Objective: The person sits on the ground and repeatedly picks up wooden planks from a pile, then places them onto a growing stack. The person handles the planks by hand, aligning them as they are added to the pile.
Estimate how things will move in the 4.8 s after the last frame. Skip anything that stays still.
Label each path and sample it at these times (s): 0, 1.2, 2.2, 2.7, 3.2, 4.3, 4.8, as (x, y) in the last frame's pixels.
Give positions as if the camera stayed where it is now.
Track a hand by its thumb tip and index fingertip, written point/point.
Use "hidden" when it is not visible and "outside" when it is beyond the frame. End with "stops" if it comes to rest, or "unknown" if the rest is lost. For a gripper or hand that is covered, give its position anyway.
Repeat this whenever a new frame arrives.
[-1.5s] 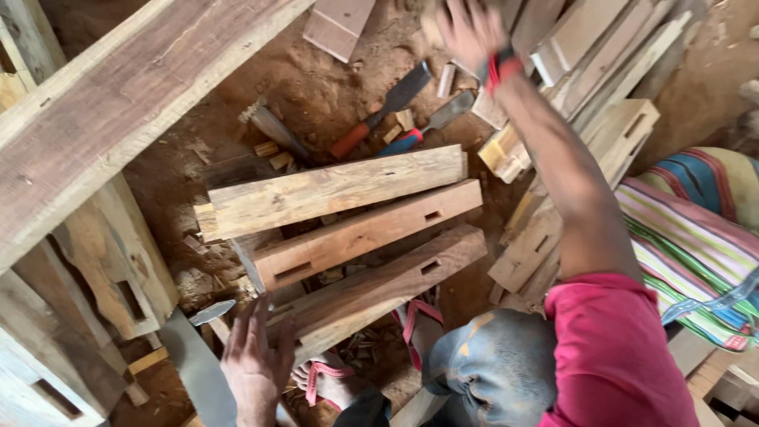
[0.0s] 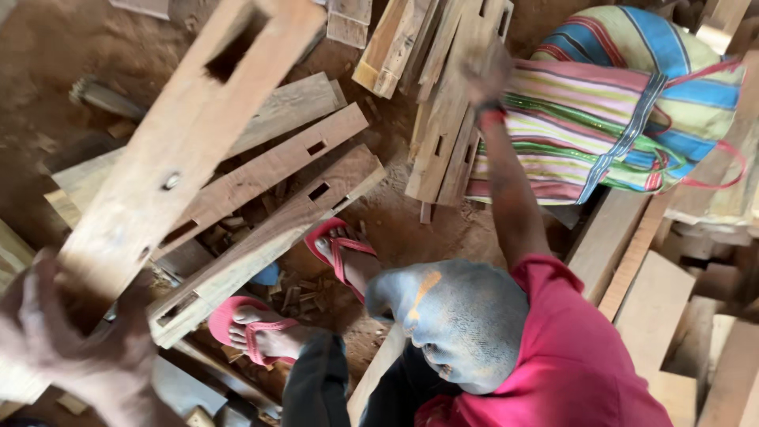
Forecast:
light reddish mortised plank with knots: (184, 148) (174, 252) (194, 203) (186, 205) (190, 209) (236, 147) (228, 150)
pale grey-brown mortised plank: (472, 133) (489, 80) (262, 154) (261, 121) (498, 71) (490, 71) (490, 71)
left hand: (134, 276)/(51, 261) (201, 273)/(167, 252) (226, 229)/(203, 222) (203, 245)/(204, 239) (212, 242)/(214, 241) (280, 281)/(237, 228) (159, 267)/(150, 216)
right hand: (444, 49)/(482, 17) (495, 16)/outside (232, 143)/(241, 103) (270, 141)/(263, 74) (483, 68)/(517, 37) (303, 63)/(292, 32) outside

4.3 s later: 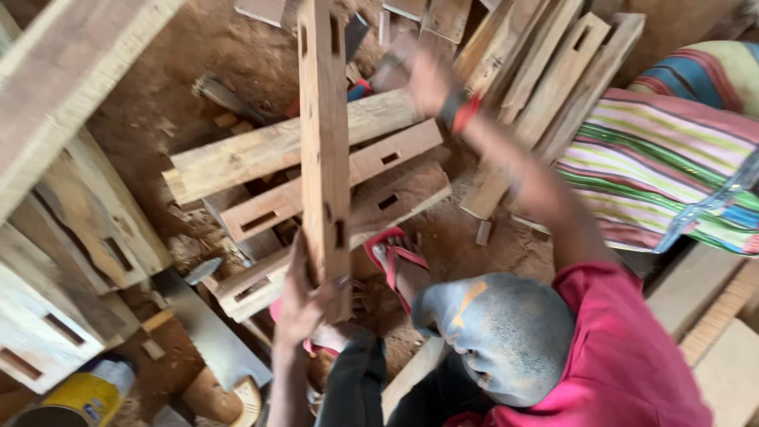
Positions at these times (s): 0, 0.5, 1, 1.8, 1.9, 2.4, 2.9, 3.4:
light reddish mortised plank with knots: (324, 154) (314, 154) (306, 163) (297, 175) stops
thick orange-tan mortised plank: hidden hidden hidden (396, 85) (391, 104) (309, 231) (226, 220) (265, 169)
left hand: (339, 280)/(308, 225) (238, 247)/(238, 201) (249, 255)/(221, 211) (260, 246)/(224, 222) (260, 245)/(223, 221) (113, 291)/(163, 231) (100, 336)/(109, 294) (168, 269)/(133, 251)
right hand: (390, 76)/(384, 45) outside unknown

